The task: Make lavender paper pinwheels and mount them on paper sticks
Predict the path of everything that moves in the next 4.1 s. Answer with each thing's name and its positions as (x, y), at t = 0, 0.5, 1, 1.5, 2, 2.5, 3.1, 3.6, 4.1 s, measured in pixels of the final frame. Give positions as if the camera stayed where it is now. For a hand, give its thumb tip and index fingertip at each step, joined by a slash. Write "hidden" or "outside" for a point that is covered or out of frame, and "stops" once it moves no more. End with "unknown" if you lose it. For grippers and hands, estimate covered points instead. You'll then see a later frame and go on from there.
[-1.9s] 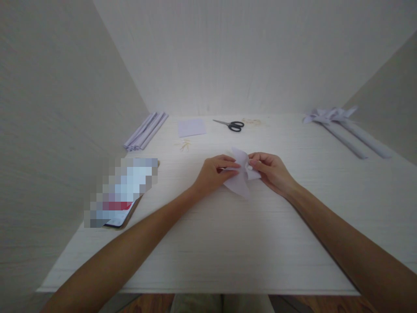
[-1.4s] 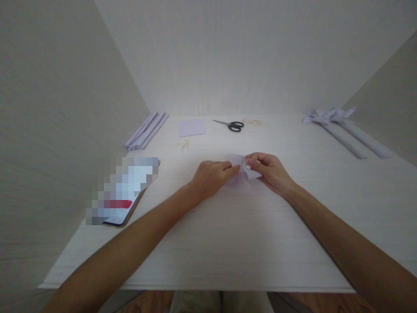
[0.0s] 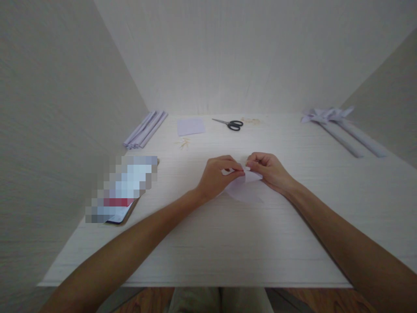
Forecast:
lavender paper pinwheel head: (244, 181) (241, 174) (240, 175) (239, 173) (240, 174) (241, 174) (242, 172) (235, 169) (235, 160)
left hand: (245, 172)/(246, 173) (222, 149)/(229, 148) (235, 159)/(228, 163) (228, 153)/(230, 160) (228, 153)/(242, 166) (238, 166)/(241, 176) (240, 166)/(234, 178) (234, 163)/(228, 174) (230, 157)/(229, 163)
right hand: (245, 163)/(250, 167) (250, 157)/(254, 161) (251, 158)/(254, 162) (251, 158)/(253, 162) (250, 160)/(254, 164) (250, 160)/(254, 164) (250, 161)/(253, 165) (246, 165)/(241, 164) (243, 166)/(239, 168)

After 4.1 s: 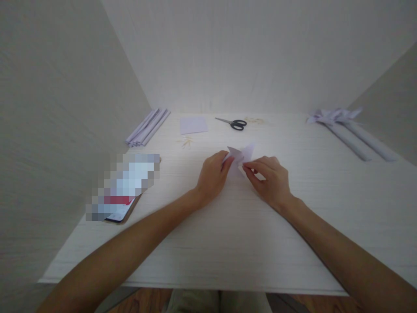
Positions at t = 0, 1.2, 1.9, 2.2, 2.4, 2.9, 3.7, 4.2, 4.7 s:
lavender paper pinwheel head: (238, 160) (243, 157) (244, 157) (243, 157) (245, 157) (246, 156) (246, 157) (242, 166) (241, 164)
left hand: (234, 157)/(232, 163) (238, 159)/(239, 159) (238, 159)/(239, 159) (237, 161)/(238, 159) (239, 163)/(240, 161) (241, 164)/(241, 162) (242, 165)/(241, 164) (243, 163)/(241, 170) (237, 152)/(237, 165)

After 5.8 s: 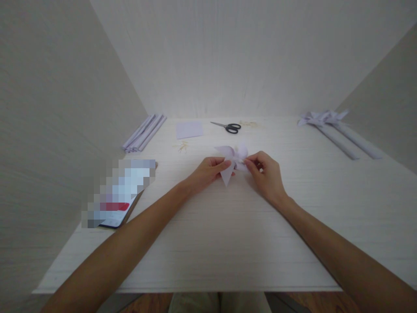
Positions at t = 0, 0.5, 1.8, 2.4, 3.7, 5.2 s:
left hand: (233, 162)/(236, 166) (233, 161)/(236, 165) (231, 168)/(231, 173) (230, 167)/(232, 173) (221, 151)/(231, 162) (227, 156)/(225, 166)
right hand: (246, 161)/(245, 165) (247, 160)/(245, 163) (241, 164)/(241, 168) (240, 164)/(241, 168) (242, 161)/(244, 163) (239, 165)/(241, 169)

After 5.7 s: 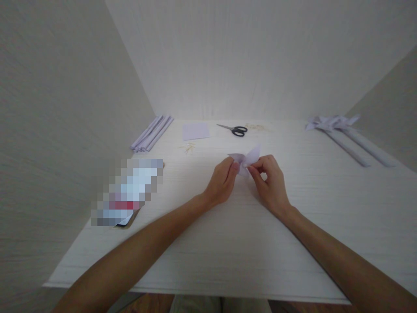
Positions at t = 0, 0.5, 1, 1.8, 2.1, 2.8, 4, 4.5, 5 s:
left hand: (239, 162)/(236, 175) (237, 159)/(234, 171) (237, 160)/(236, 173) (237, 159)/(237, 173) (238, 160)/(237, 173) (241, 166)/(243, 178) (238, 163)/(243, 173) (240, 174)/(249, 158) (240, 177)/(249, 169)

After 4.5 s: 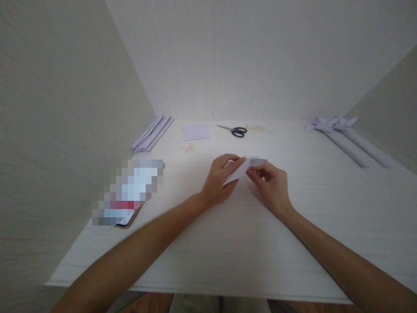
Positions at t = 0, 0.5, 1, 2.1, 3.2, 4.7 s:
left hand: (240, 174)/(248, 159) (240, 177)/(248, 169) (238, 179)/(250, 170) (240, 176)/(250, 166) (241, 175)/(252, 165) (242, 182)/(254, 168)

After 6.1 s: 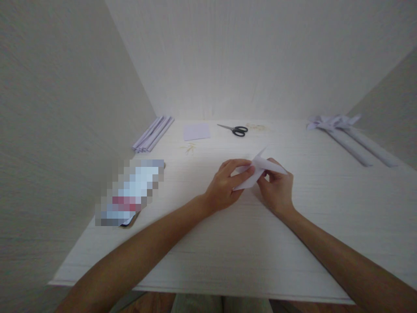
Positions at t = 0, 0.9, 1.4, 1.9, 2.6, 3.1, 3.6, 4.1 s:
lavender paper pinwheel head: (256, 168) (258, 167) (257, 166) (252, 163) (244, 168) (245, 175) stops
left hand: (245, 182)/(259, 169) (245, 183)/(259, 166) (244, 182)/(257, 166) (243, 174)/(253, 162) (238, 171)/(243, 172) (242, 178)/(241, 176) (242, 176)/(240, 178) (240, 176)/(238, 181)
right hand: (255, 171)/(259, 178) (256, 169)/(259, 176) (258, 171)/(258, 176) (257, 168)/(249, 171) (254, 171)/(254, 171) (253, 175)/(254, 178) (249, 175)/(248, 173) (247, 175)/(251, 169)

